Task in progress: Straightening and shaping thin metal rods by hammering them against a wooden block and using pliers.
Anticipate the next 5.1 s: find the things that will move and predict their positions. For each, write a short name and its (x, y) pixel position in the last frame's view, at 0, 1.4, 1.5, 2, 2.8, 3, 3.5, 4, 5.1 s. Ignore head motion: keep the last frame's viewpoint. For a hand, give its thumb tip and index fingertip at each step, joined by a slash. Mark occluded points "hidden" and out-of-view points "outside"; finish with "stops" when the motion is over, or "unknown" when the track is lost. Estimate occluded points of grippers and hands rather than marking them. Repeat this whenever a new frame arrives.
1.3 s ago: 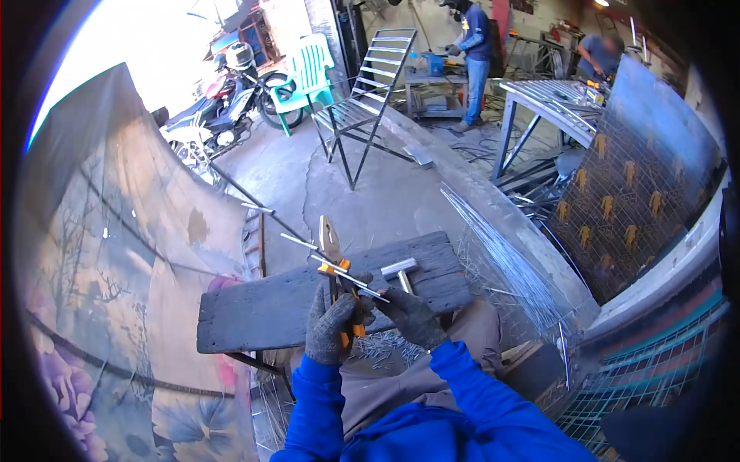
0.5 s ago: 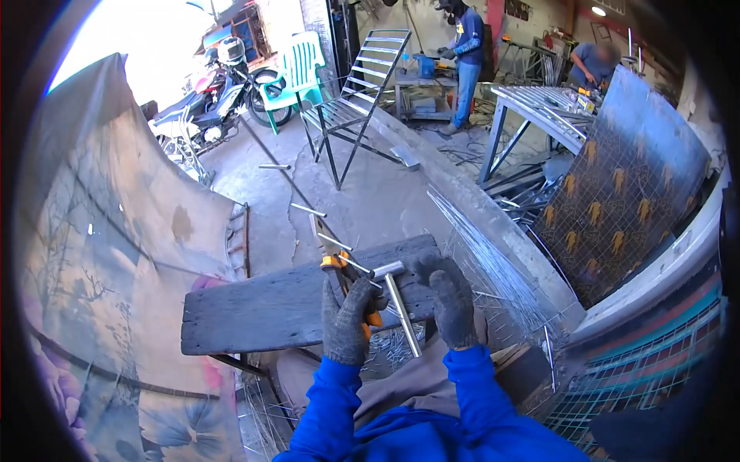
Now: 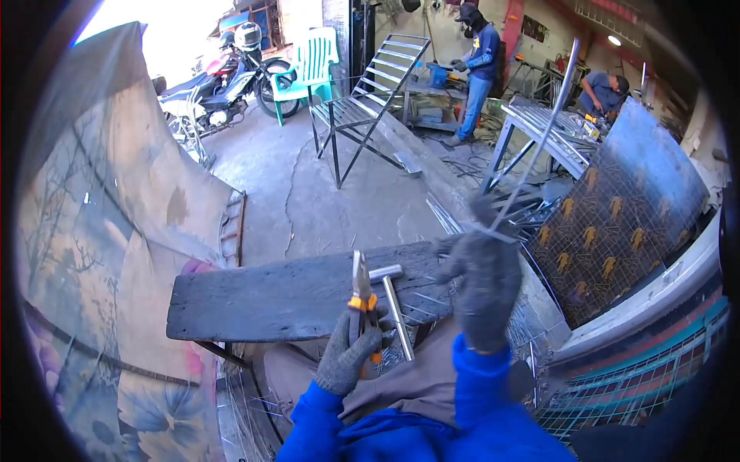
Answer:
pliers with orange and black handles: (363, 303) (366, 348) (365, 349) (362, 352) (372, 348) (369, 349) (371, 368) (360, 368) (361, 375)
thin metal rod with short cross stubs: (499, 219) (411, 317) (410, 317) (413, 321) (418, 315) (414, 317) (409, 326) (405, 321) (409, 328)
left hand: (378, 333)/(375, 306) (366, 375)/(381, 366) (366, 376)/(381, 366) (360, 375)/(376, 358) (374, 378)/(386, 368) (367, 375)/(376, 352) (380, 393)/(389, 385) (371, 406)/(385, 391) (365, 414)/(384, 399)
right hand: (476, 239)/(471, 205) (423, 325)/(426, 322) (421, 326)/(423, 322) (417, 327)/(419, 323) (425, 324)/(429, 322) (425, 327)/(429, 324) (429, 331)/(431, 328) (423, 328)/(429, 318) (429, 335)/(425, 324)

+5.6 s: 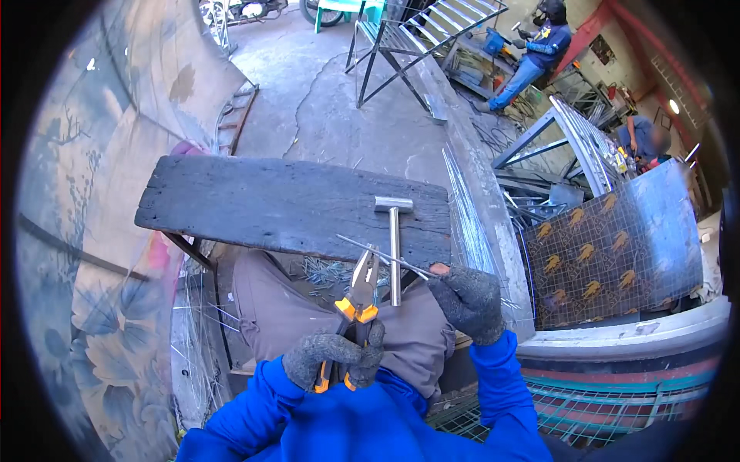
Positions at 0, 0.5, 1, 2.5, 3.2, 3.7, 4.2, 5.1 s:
pliers with orange and black handles: (357, 310) (367, 300) (378, 301) (356, 297) (356, 296) (387, 308) (387, 313) (379, 314)
thin metal rod with short cross stubs: (419, 270) (424, 257) (428, 248) (415, 258) (423, 242) (418, 254) (410, 259) (401, 260)
left hand: (353, 357)/(375, 344) (365, 348)/(390, 340) (365, 363)/(381, 356) (366, 341)/(374, 325) (357, 347)/(374, 316) (383, 358)/(392, 360) (378, 367)/(393, 354) (370, 364)/(380, 365)
right hand: (432, 283)/(437, 277) (439, 274)/(442, 261) (445, 276)/(446, 264) (435, 274)/(438, 262) (434, 267)/(434, 258) (430, 277)/(430, 264) (424, 280)/(423, 269) (419, 280)/(416, 268)

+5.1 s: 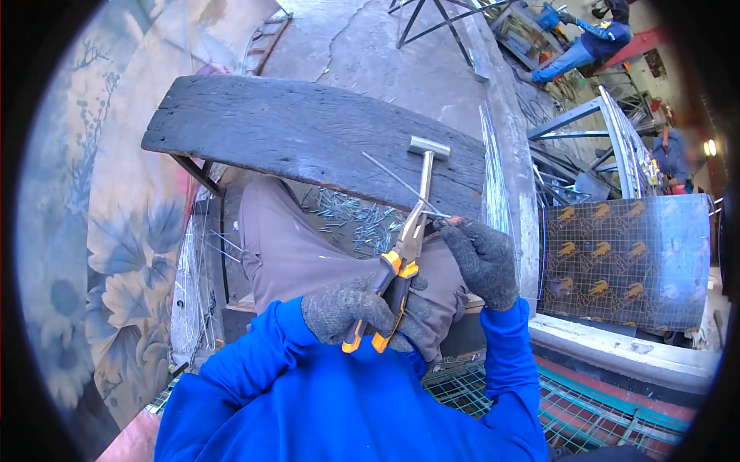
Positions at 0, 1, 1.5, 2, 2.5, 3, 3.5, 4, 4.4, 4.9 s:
pliers with orange and black handles: (400, 264) (387, 258) (381, 247) (421, 274) (411, 270) (401, 261) (401, 264) (405, 265) (402, 270) (390, 259)
thin metal rod with short cross stubs: (435, 209) (432, 215) (461, 200) (449, 213) (437, 215) (432, 207) (431, 208) (434, 211) (434, 219) (430, 216)
left hand: (382, 319)/(392, 321) (390, 311)/(395, 289) (382, 300)/(412, 264) (395, 326)/(412, 316) (408, 318)/(420, 310) (393, 309)/(412, 288) (382, 320)/(397, 303) (381, 322)/(392, 312) (397, 317)/(406, 305) (389, 306)/(398, 284)
right hand: (450, 235)/(449, 222) (452, 237)/(448, 223) (460, 228)/(468, 199) (460, 241)/(458, 201) (459, 247)/(476, 192) (451, 244)/(456, 222) (453, 235)/(457, 223) (455, 239)/(460, 227) (450, 244)/(455, 235) (453, 240)/(456, 229)

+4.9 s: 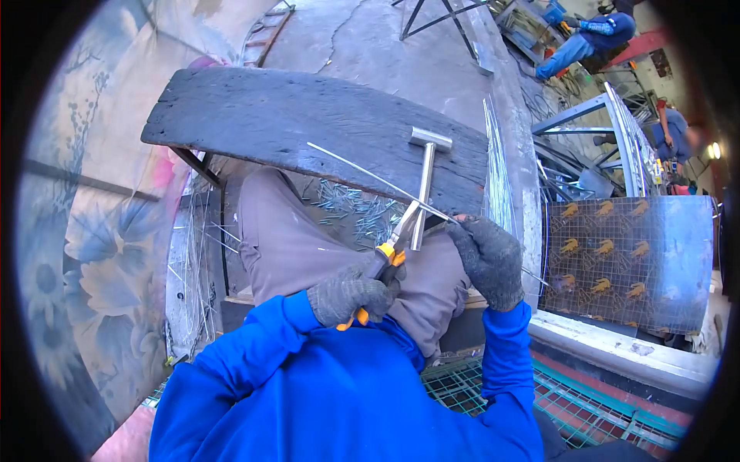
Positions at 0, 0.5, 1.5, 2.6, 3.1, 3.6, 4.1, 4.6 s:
pliers with orange and black handles: (390, 253) (386, 255) (398, 261) (396, 264) (398, 266) (390, 263) (403, 267) (415, 272)
thin metal rod with short cross stubs: (430, 209) (444, 187) (409, 196) (399, 195) (402, 199) (397, 198) (439, 175) (407, 170)
left hand: (388, 300)/(397, 278) (382, 306)/(413, 275) (389, 310)/(402, 300) (369, 328)/(386, 312) (389, 323)/(402, 303) (379, 320)/(396, 299) (383, 328)/(401, 320) (402, 333)/(425, 305)
right hand: (454, 234)/(458, 222) (460, 227)/(468, 206) (476, 226)/(504, 186) (450, 233)/(450, 218) (452, 241)/(449, 219) (451, 238)/(447, 222) (463, 230)/(464, 207) (475, 229)/(457, 199)

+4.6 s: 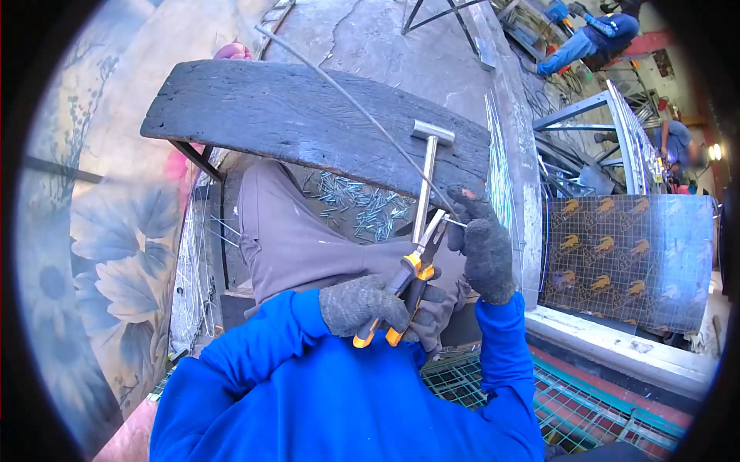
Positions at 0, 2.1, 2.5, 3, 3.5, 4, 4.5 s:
pliers with orange and black handles: (417, 266) (405, 254) (401, 248) (379, 245) (404, 259) (419, 263) (400, 247)
thin metal rod with short cross stubs: (410, 162) (375, 167) (383, 170) (400, 170) (409, 138) (384, 137) (365, 144)
left hand: (405, 327)/(427, 299) (404, 306)/(414, 290) (400, 298)/(413, 277) (384, 284)/(401, 269) (393, 302)/(410, 284) (394, 318)/(403, 312) (394, 293)/(418, 274)
right hand: (479, 223)/(460, 192) (455, 228)/(456, 213) (455, 227)/(458, 217) (472, 224)/(476, 216) (475, 222)/(464, 209) (481, 226)/(459, 199) (487, 219)/(495, 190)

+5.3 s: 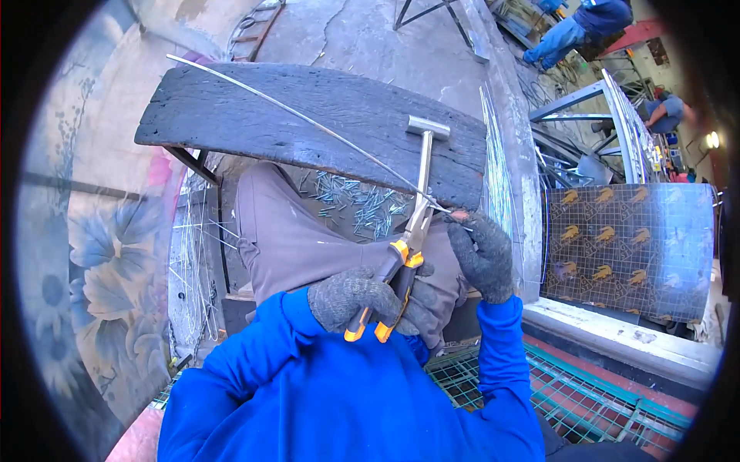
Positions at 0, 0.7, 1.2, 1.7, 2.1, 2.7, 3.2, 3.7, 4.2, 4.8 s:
pliers with orange and black handles: (406, 253) (405, 249) (366, 239) (395, 254) (412, 262) (395, 245) (393, 245) (388, 240) (384, 250) (408, 263)
thin metal rod with short cross stubs: (353, 147) (353, 140) (368, 151) (385, 86) (345, 107) (320, 129) (338, 114) (328, 133) (380, 81) (329, 95)
left hand: (383, 310)/(391, 313) (394, 303)/(416, 285) (371, 277)/(376, 256) (378, 306)/(402, 275) (390, 316)/(409, 303) (389, 293)/(409, 270) (384, 290)/(406, 270) (384, 279)/(389, 253) (382, 293)/(400, 264) (388, 319)/(401, 305)
right hand: (454, 232)/(456, 220) (458, 228)/(459, 215) (479, 222)/(481, 211) (487, 211)/(465, 193) (473, 218)/(456, 197) (472, 219)/(482, 194) (445, 228)/(447, 212) (454, 225)/(454, 211) (480, 220)/(468, 208) (466, 220)/(454, 201)

